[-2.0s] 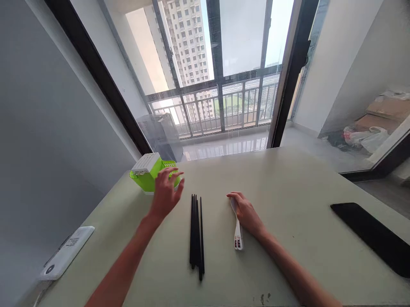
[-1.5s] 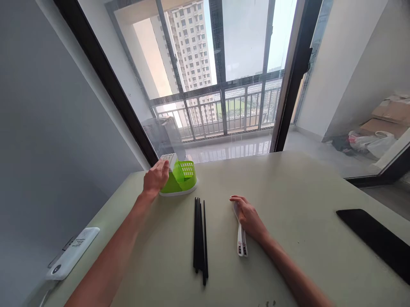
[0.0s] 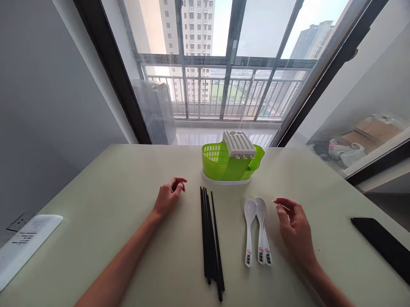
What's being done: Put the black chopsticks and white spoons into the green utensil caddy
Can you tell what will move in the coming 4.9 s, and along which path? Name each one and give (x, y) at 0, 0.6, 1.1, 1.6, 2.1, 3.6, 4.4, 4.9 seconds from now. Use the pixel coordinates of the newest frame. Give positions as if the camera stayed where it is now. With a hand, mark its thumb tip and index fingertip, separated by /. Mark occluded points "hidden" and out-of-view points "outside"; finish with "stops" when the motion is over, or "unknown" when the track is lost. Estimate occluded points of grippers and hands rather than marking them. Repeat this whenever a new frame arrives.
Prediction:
pair of black chopsticks: (217, 243) (217, 243) (217, 244) (222, 242) (215, 198) (212, 158) (219, 142) (220, 141)
left hand: (183, 183)/(188, 182) (184, 188)/(190, 188) (185, 190)/(191, 190) (186, 192)/(192, 192) (189, 192)/(193, 190) (194, 195)/(197, 198) stops
right hand: (279, 205)/(276, 201) (215, 225)/(221, 226) (215, 221)/(220, 224) (218, 220)/(218, 219) (212, 189)/(220, 202) (238, 110)/(234, 128) (218, 119)/(221, 124) (220, 131)/(227, 133)

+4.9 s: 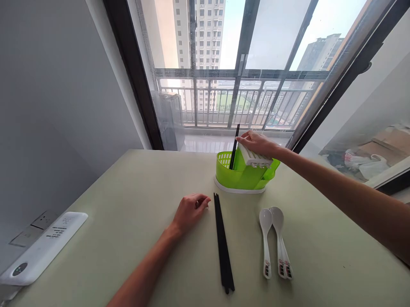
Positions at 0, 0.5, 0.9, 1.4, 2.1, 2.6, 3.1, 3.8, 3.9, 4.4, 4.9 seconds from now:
pair of black chopsticks: (224, 243) (224, 243) (224, 243) (228, 238) (229, 185) (220, 185) (213, 184) (218, 176) (214, 175) (219, 178) (216, 185)
left hand: (210, 199)/(211, 203) (210, 199)/(210, 203) (210, 199)/(211, 204) (209, 200)/(210, 204) (214, 200)/(217, 206) (217, 207)/(219, 204) (214, 205)/(217, 203) (212, 202)/(214, 202) (211, 200)/(213, 202) (209, 198)/(211, 197) (213, 208)/(215, 205)
right hand: (236, 138)/(241, 140) (233, 205)/(235, 207) (226, 239)/(229, 239) (228, 232)/(228, 230) (221, 197)/(229, 209) (212, 195)/(212, 202) (210, 173)/(216, 183) (222, 133)/(225, 143) (223, 137)/(228, 147) (222, 151)/(227, 158) (214, 168)/(221, 171)

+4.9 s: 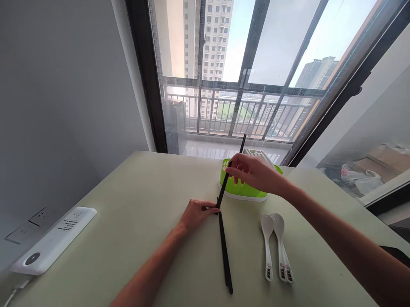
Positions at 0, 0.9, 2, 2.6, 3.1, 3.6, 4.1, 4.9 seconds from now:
pair of black chopsticks: (224, 187) (254, 135) (237, 155) stops
pair of black chopsticks: (224, 247) (224, 247) (224, 247) (227, 228) (233, 187) (228, 190) (251, 134) (230, 153)
left hand: (219, 209)/(221, 208) (218, 204)/(217, 201) (212, 196)/(215, 202) (212, 195)/(214, 202) (223, 208)/(226, 206) (222, 210)/(224, 209) (220, 206)/(220, 202) (219, 205)/(219, 205)
right hand: (225, 170)/(230, 173) (280, 101)/(275, 114) (224, 219)/(231, 220) (223, 216)/(224, 219) (226, 197)/(226, 203) (230, 182)/(232, 187) (258, 115)/(260, 124) (251, 147)/(252, 143)

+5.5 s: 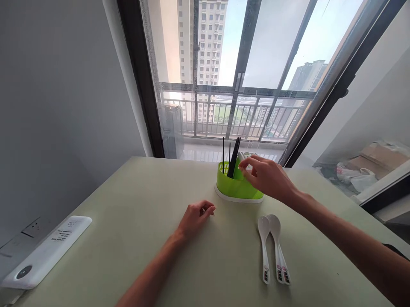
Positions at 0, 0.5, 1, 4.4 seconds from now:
white plastic spoon: (265, 246) (265, 246) (265, 246) (233, 167)
left hand: (214, 207)/(215, 211) (214, 208)/(216, 212) (214, 208)/(216, 213) (226, 168)/(231, 167)
right hand: (242, 169)/(240, 170) (227, 147)/(229, 148) (220, 137)/(226, 129) unknown

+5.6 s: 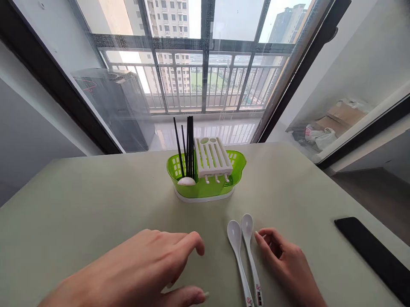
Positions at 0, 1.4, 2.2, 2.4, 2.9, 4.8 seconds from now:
white plastic spoon: (239, 258) (186, 236) (161, 179) (168, 179) (173, 181) (168, 183)
white plastic spoon: (250, 252) (250, 252) (250, 252) (250, 252) (250, 252) (120, 159)
left hand: (196, 297)/(198, 263) (161, 243)/(170, 232) (165, 179)/(157, 176) (175, 178)/(164, 176) (172, 172)/(168, 177) (113, 166)/(116, 162)

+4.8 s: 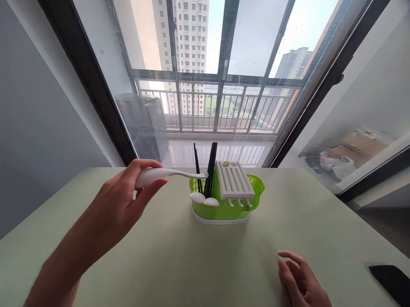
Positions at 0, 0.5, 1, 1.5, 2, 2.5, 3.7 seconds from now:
green utensil caddy: (225, 194) (225, 194) (225, 194) (225, 194) (225, 194) (225, 195) (261, 186)
white plastic spoon: (169, 173) (184, 186) (188, 187) (192, 187) (189, 190) stops
left hand: (164, 179)/(160, 174) (194, 188)/(188, 184) (192, 182)/(193, 183) (192, 181)/(193, 181) (176, 169)/(171, 165) (167, 169)/(163, 164) (203, 255)/(201, 219)

